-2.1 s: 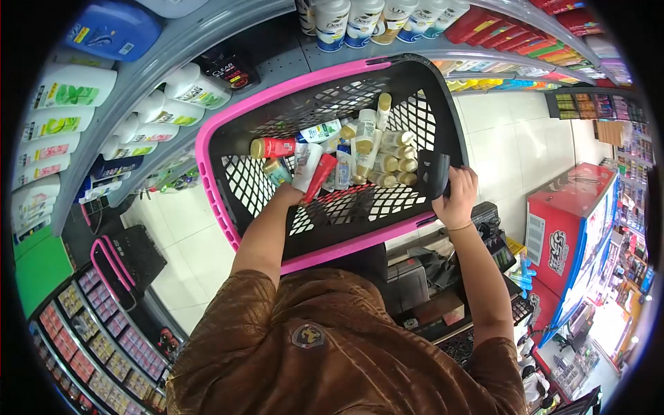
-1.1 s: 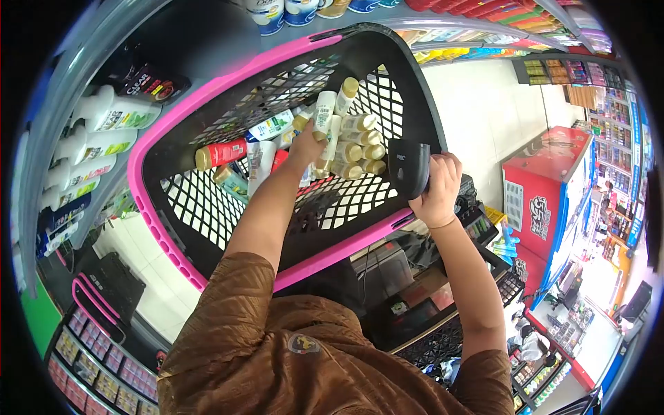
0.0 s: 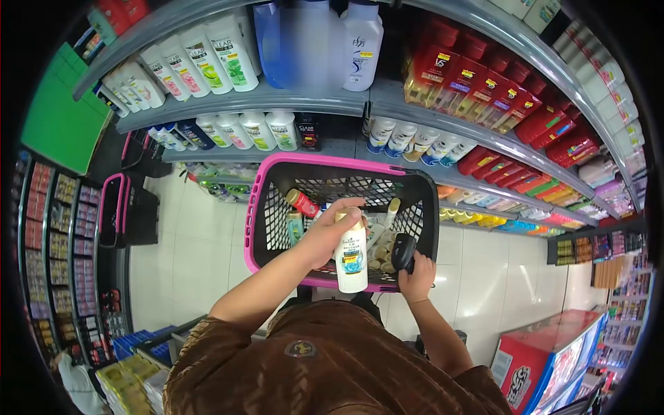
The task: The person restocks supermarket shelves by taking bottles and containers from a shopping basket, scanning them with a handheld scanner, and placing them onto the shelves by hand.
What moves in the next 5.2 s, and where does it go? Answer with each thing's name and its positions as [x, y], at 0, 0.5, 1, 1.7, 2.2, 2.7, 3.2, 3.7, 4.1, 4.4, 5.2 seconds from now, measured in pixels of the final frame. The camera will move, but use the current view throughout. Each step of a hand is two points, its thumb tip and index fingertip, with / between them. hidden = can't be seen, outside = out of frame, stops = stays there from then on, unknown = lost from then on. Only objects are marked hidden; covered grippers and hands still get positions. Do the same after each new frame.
black handheld barcode scanner: [404, 252] [422, 251] [390, 294] [470, 378] [536, 304] [455, 276] [356, 315] [365, 307] [435, 267] [436, 277] [405, 299]
white shampoo bottle with gold cap: [351, 252] [396, 272] [322, 307] outside [500, 359] [403, 299] [266, 326] [281, 327] [384, 315] [382, 328] [318, 331]
left hand: [357, 210]/[363, 205] [361, 214]/[374, 219] [277, 267]/[333, 269] outside outside/[529, 332] [345, 238]/[395, 236] [240, 262]/[279, 246] [259, 253]/[280, 256] [344, 236]/[362, 236] [338, 247]/[356, 249] [279, 254]/[309, 252]
right hand: [405, 268]/[415, 251] [409, 270]/[414, 251] [350, 313]/[365, 280] [389, 373]/[403, 336] [455, 314]/[456, 278] [419, 312]/[429, 263] [314, 341]/[331, 295] [326, 337]/[340, 291] [404, 314]/[418, 258] [403, 324]/[413, 268] [352, 334]/[374, 280]

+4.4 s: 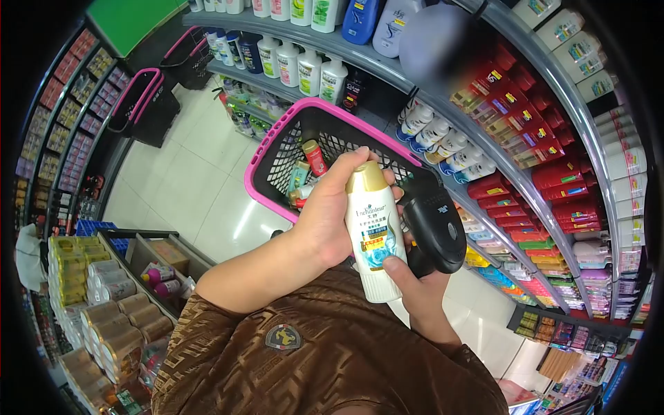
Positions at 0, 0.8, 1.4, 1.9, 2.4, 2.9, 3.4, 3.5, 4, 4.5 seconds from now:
black handheld barcode scanner: [433, 224] [400, 226] [407, 229] [275, 214] [202, 218] [203, 240] [196, 235] [203, 233] hidden hidden
white shampoo bottle with gold cap: [376, 232] [326, 213] [263, 182] [205, 172] [167, 175] [146, 181] [155, 183] [160, 182] [159, 171] [153, 168]
left hand: [362, 147]/[374, 162] [311, 128]/[335, 142] [269, 137]/[285, 175] [208, 123]/[214, 170] [171, 129]/[173, 175] [158, 153]/[162, 170] [169, 150]/[175, 171] [175, 148]/[179, 171] [169, 143]/[183, 161] [165, 142]/[176, 159]
right hand: [386, 259]/[414, 209] [333, 249]/[376, 202] [339, 237]/[350, 220] [228, 214]/[248, 189] [179, 216]/[198, 190] [184, 232]/[190, 200] [188, 211]/[182, 194] [193, 211]/[187, 192] unknown

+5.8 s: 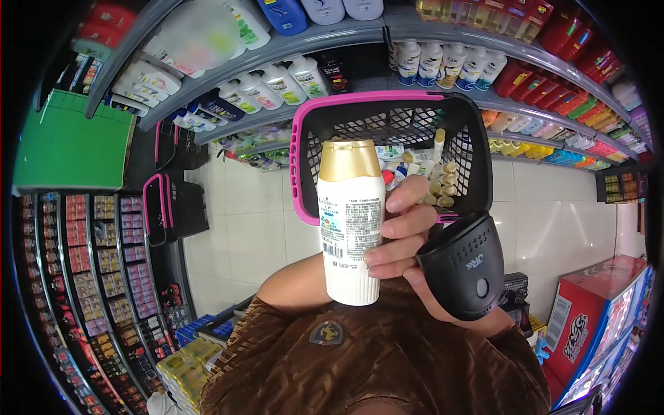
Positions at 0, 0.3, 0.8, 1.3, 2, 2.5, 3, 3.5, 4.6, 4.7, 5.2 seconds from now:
black handheld barcode scanner: [463, 267] [521, 228] [585, 192] [594, 187] [595, 195] [593, 202] [558, 174] [593, 167] [593, 175] [588, 175] [564, 150]
white shampoo bottle with gold cap: [351, 221] [429, 189] [548, 160] [563, 166] [561, 173] [557, 176] [517, 151] [576, 125] hidden hidden hidden
left hand: [361, 177]/[387, 208] [419, 151]/[449, 176] [534, 133]/[540, 155] [539, 136]/[555, 157] [540, 142]/[556, 164] [535, 141]/[552, 168] [468, 104]/[501, 115] [573, 167]/[558, 118] unknown
right hand: [435, 262]/[406, 243] [499, 229]/[468, 214] [574, 186]/[551, 177] [587, 181]/[565, 176] [592, 188]/[566, 187] [590, 194]/[561, 192] [539, 202]/[539, 168] [569, 173]/[578, 156] [584, 190]/[584, 186] [580, 190]/[579, 187] [556, 181]/[552, 156]

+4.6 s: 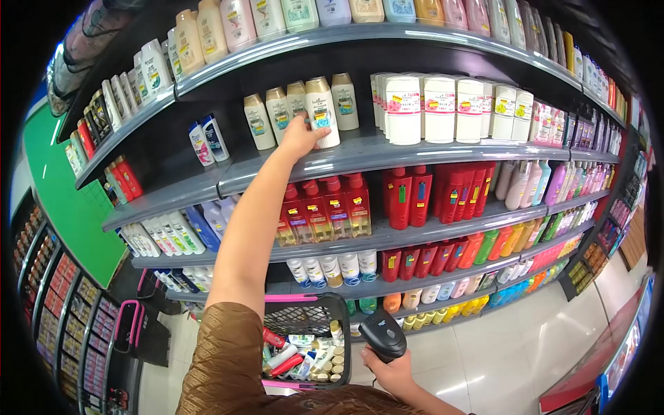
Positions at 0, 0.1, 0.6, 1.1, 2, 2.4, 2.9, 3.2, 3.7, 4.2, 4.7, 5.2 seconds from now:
black handheld barcode scanner: [383, 335] [381, 336] [342, 325] [243, 358] [247, 361] [249, 360] [249, 359] [248, 359] [229, 357] [210, 361] [209, 340] [221, 350]
white shampoo bottle with gold cap: [322, 112] [322, 111] [320, 114] [320, 114] [315, 107] [313, 109] [308, 109] [277, 134] stops
white shampoo bottle with gold cap: hidden hidden hidden hidden hidden hidden hidden hidden [321, 349] [327, 355] [254, 346] [242, 333]
left hand: [328, 130]/[315, 117] [329, 131]/[317, 118] [309, 323]/[310, 310] [261, 365]/[263, 366] [264, 365]/[253, 363] [265, 365]/[256, 364] [265, 365]/[257, 365] [265, 364]/[259, 365] [237, 359]/[241, 357] [213, 369]/[215, 366] [214, 347]/[217, 344] [221, 362]/[225, 345]
right hand: [364, 351]/[367, 348] [364, 352]/[367, 350] [328, 350]/[332, 332] [244, 304]/[243, 286] [319, 133]/[339, 115] [320, 135]/[337, 120] [317, 134]/[337, 119] [319, 125]/[343, 113] [314, 367]/[317, 358] [329, 359]/[335, 352] [261, 346]/[265, 351] [237, 328]/[237, 329]

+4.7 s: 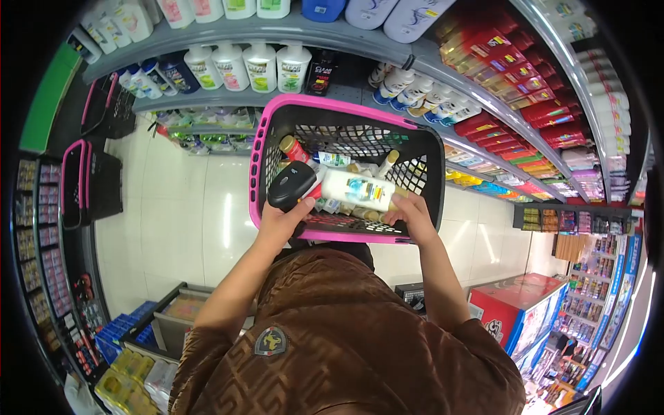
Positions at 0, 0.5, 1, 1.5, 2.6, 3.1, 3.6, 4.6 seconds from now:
black handheld barcode scanner: [292, 186] [369, 218] [362, 246] [342, 244] [365, 262] [403, 257] [424, 225] [429, 228]
white shampoo bottle with gold cap: [363, 191] [394, 181] [415, 213] [421, 215] [466, 245] [492, 246] [581, 188] [577, 37]
left hand: [310, 201]/[308, 193] [378, 242]/[376, 207] [358, 265]/[358, 237] [340, 262]/[340, 229] [371, 283]/[376, 260] [411, 279]/[418, 249] [436, 249]/[437, 227] [442, 231]/[436, 232]
right hand: [395, 196]/[385, 201] [406, 178]/[379, 173] [445, 216]/[377, 185] [459, 220]/[372, 187] [480, 269]/[449, 192] [500, 278]/[477, 201] [594, 203]/[591, 165] [572, 46]/[580, 53]

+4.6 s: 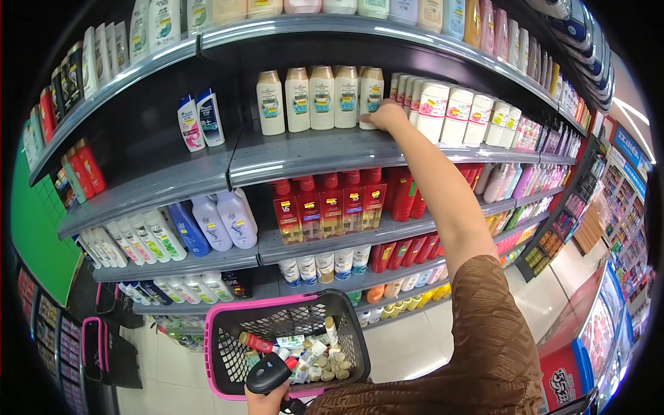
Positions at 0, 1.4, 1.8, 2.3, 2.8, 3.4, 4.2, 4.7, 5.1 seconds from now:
black handheld barcode scanner: [269, 373] [217, 382] [205, 374] [223, 355] [281, 374] [319, 361] [322, 363] [306, 366] [316, 362]
white shampoo bottle with gold cap: hidden [328, 358] [317, 357] [257, 364] [317, 344] [363, 324] [394, 105] [374, 99] [375, 99]
left hand: [287, 373]/[280, 375] [232, 391]/[229, 385] [216, 384]/[215, 377] [239, 371]/[239, 356] [289, 393]/[288, 378] [338, 374]/[332, 361] [340, 374]/[334, 363] [318, 381]/[313, 363] [332, 374]/[326, 369]
right hand: [360, 121]/[382, 110] [332, 363]/[337, 357] [323, 363]/[327, 353] [260, 377]/[280, 334] [333, 348]/[305, 339] [381, 329]/[342, 326] [382, 116]/[402, 103] [363, 116]/[390, 107] [363, 116]/[393, 106]

